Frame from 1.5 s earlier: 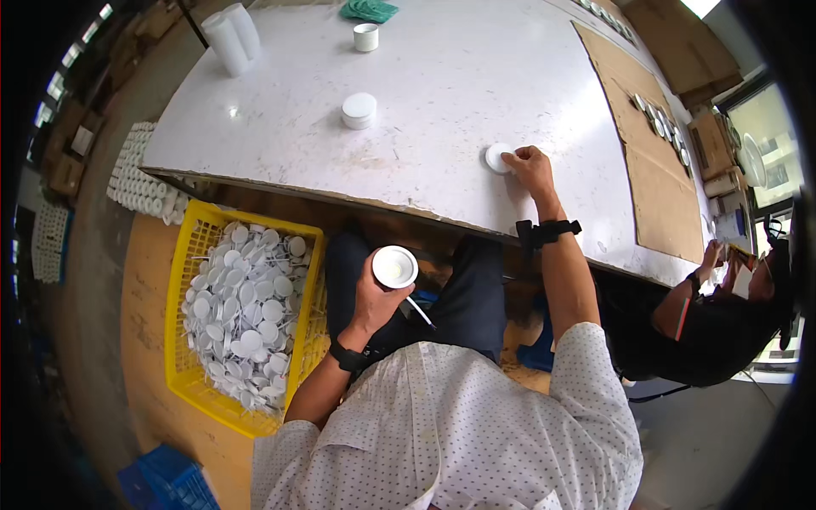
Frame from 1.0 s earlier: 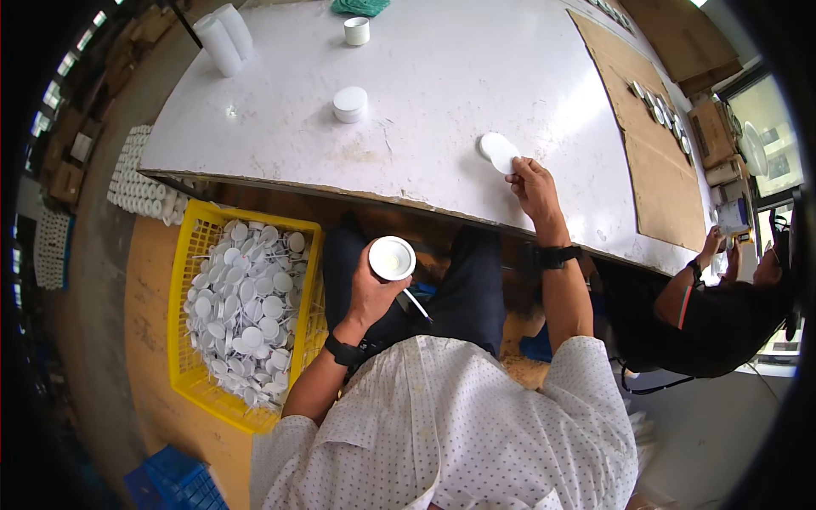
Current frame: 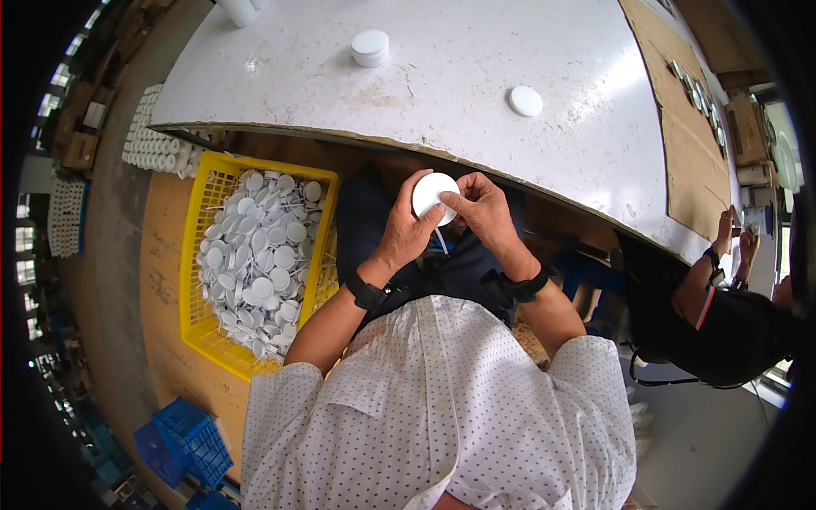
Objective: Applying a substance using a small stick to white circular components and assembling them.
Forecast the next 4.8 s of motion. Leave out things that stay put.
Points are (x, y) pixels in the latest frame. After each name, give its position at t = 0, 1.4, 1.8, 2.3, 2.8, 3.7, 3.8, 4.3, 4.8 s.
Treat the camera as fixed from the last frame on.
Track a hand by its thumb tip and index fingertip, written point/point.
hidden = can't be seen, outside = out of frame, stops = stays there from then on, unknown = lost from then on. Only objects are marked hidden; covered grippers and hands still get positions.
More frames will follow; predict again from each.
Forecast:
white round lamp housing with wire: hidden (615, 88) (605, 108) (581, 143) (444, 201) (405, 215) (408, 214) (407, 218) (433, 193)
white flat disc cover: (525, 99) (525, 99) (525, 99) (525, 99) (525, 99) (524, 102) (523, 101) (539, 107) (494, 170)
left hand: (446, 207)/(430, 172) (233, 290)/(225, 283) (279, 260)/(273, 254) (341, 221)/(341, 212) (464, 228)/(439, 174) (426, 236)/(401, 194) (428, 237)/(404, 195) (425, 239)/(402, 199) (445, 216)/(429, 169)
right hand: (443, 193)/(453, 192) (583, 98)/(579, 76) (575, 142)/(575, 137) (580, 167)/(589, 174) (462, 234)/(472, 233) (527, 101)/(542, 105) (522, 102)/(541, 106) (547, 106)/(548, 116) (506, 185)/(502, 170)

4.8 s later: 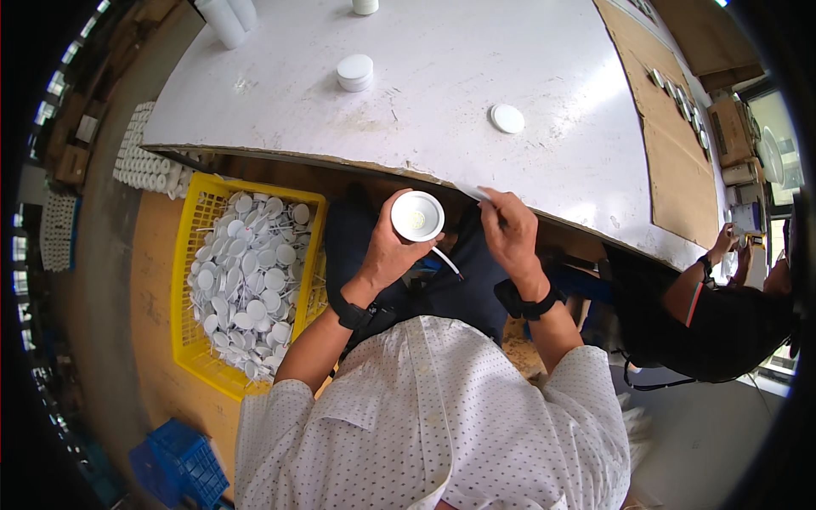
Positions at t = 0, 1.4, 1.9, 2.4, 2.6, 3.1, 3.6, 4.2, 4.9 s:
white flat disc cover: (474, 193) (405, 229) hidden hidden hidden hidden hidden hidden hidden
white round lamp housing with wire: hidden hidden (602, 100) (602, 100) (595, 90) (550, 153) (447, 220) (366, 226) (373, 234)
left hand: (429, 239)/(412, 193) (413, 226)/(404, 205) (238, 303)/(224, 296) (269, 285)/(276, 288) (283, 271)/(291, 275) (397, 245)/(402, 239) (453, 241)/(435, 210) (390, 239)/(370, 215) (397, 250)/(375, 223)
right hand: (487, 205)/(483, 191) (448, 248)/(438, 231) (504, 213)/(498, 199) (598, 136)/(608, 133) (595, 139)/(602, 139) (563, 221)/(558, 216) (471, 286)/(463, 280) (506, 120)/(528, 118) (516, 114)/(523, 114)

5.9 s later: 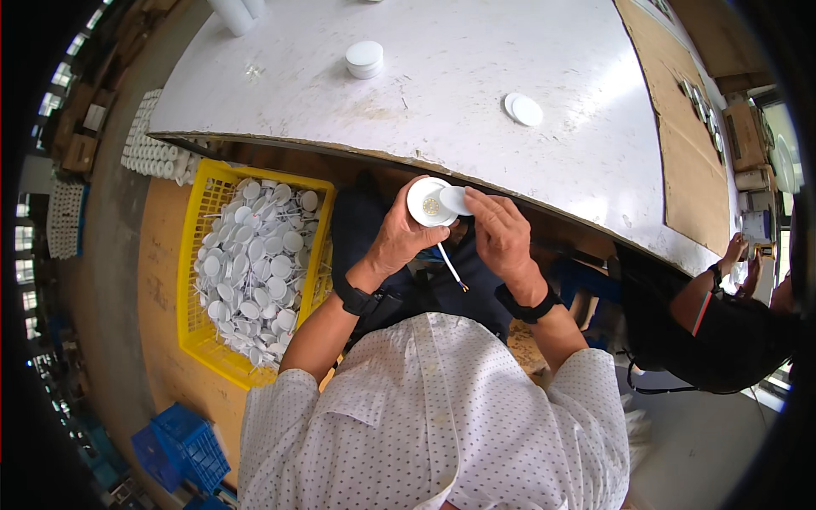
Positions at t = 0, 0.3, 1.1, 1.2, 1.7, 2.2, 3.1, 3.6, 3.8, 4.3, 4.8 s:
white round lamp housing with wire: (432, 201) (426, 207) (426, 211) (427, 211) (359, 216) hidden hidden hidden hidden hidden hidden
white flat disc cover: (458, 200) (431, 205) (428, 209) (429, 209) (373, 209) hidden hidden hidden hidden hidden hidden
white round lamp housing with wire: hidden hidden hidden hidden hidden (585, 102) (588, 111) (537, 192) (477, 207) (403, 207) hidden
left hand: (445, 227)/(430, 179) (435, 212)/(430, 183) (426, 207)/(431, 183) (428, 207)/(433, 183) (392, 210)/(376, 188) (265, 323)/(259, 320) (306, 244)/(315, 250) (460, 254)/(458, 221) (484, 241)/(470, 198) (424, 227)/(407, 198) unknown
right hand: (481, 216)/(471, 196) (456, 234)/(441, 211) (447, 237)/(439, 215) (449, 238)/(440, 216) (447, 239)/(435, 232) (475, 219)/(463, 214) (586, 169)/(592, 173) (522, 258)/(517, 254) (490, 276)/(482, 272) (533, 139)/(546, 133) (532, 109)/(542, 117)

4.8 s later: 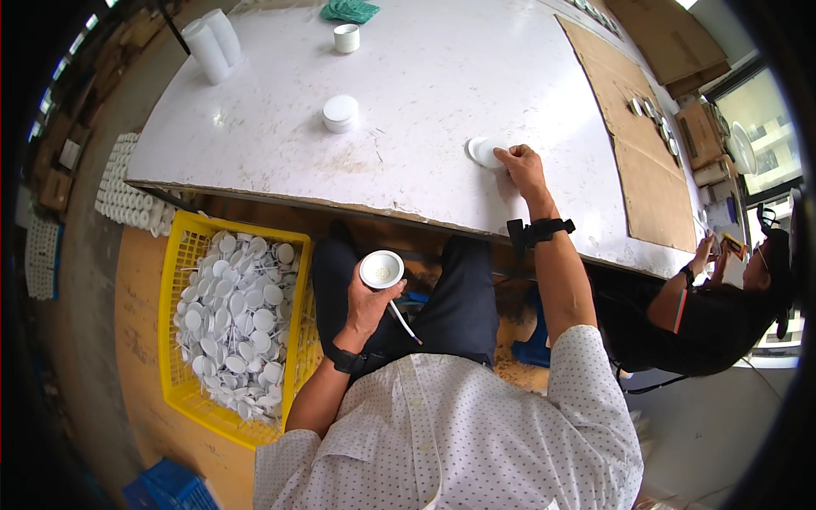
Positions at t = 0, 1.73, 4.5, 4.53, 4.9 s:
white flat disc cover: (491, 153) (426, 264) hidden hidden hidden
white round lamp housing with wire: hidden hidden (467, 243) (454, 247) (398, 258)
right hand: (496, 150)/(505, 156) (437, 283)/(429, 267) (476, 304)/(473, 303) (469, 308)/(465, 307) (455, 278)/(458, 271)

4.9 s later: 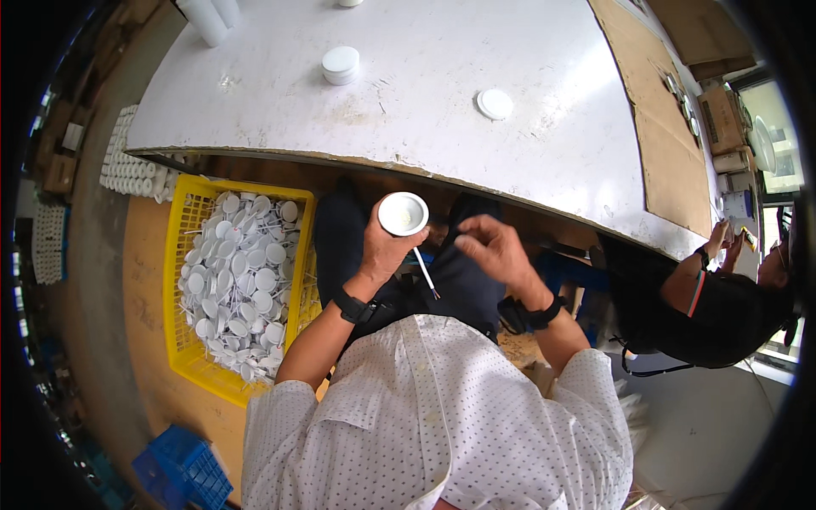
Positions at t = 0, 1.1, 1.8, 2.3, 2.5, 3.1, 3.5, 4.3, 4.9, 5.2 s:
white round lamp housing with wire: (403, 214) (405, 223) (412, 218) (420, 215) (420, 218) (416, 223) (338, 212) hidden hidden hidden
white flat disc cover: (496, 103) (508, 109) (506, 149) (427, 214) (420, 217) (416, 224) (339, 212) hidden hidden hidden
white round lamp housing with wire: hidden hidden hidden hidden hidden hidden (582, 84) (561, 128) (444, 217) (389, 204)
left hand: (425, 231)/(403, 201) (426, 243)/(405, 208) (431, 241)/(413, 199) (429, 225)/(420, 194) (421, 219)/(419, 194) (411, 222)/(414, 198) (347, 219)/(336, 196) (263, 262)/(260, 255) (453, 238)/(440, 206) (410, 221)/(393, 197)
right hand: (462, 238)/(465, 230) (520, 109)/(513, 114) (512, 157)/(503, 150) (449, 239)/(434, 217) (442, 243)/(427, 221) (433, 247)/(419, 225) (473, 189)/(473, 163) (572, 192)/(573, 190) (458, 290)/(457, 287) (475, 212)/(480, 202)

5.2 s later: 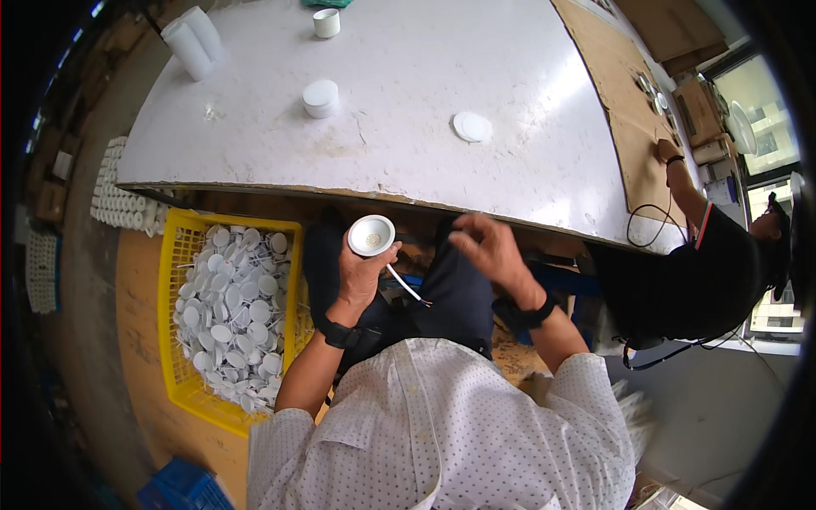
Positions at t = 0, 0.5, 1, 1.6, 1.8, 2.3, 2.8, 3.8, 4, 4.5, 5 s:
white round lamp housing with wire: (371, 236) (368, 256) (406, 243) (421, 246) (419, 247) (409, 250) (261, 265) hidden hidden hidden hidden
white flat disc cover: (473, 126) (475, 133) (491, 168) (417, 243) (413, 244) (406, 248) (260, 266) hidden hidden hidden hidden
left hand: (394, 249)/(375, 227) (390, 271)/(372, 241) (413, 267)/(395, 226) (424, 253)/(412, 223) (416, 246)/(410, 223) (404, 249)/(401, 223) (258, 263)/(253, 256) (292, 253)/(294, 252) (312, 247)/(314, 244) stops
right hand: (456, 235)/(460, 224) (482, 130)/(492, 133) (495, 178)/(492, 173) (442, 266)/(426, 247) (435, 268)/(422, 249) (422, 269)/(412, 252) (466, 236)/(463, 219) (527, 197)/(528, 188) (525, 198)/(525, 189) stops

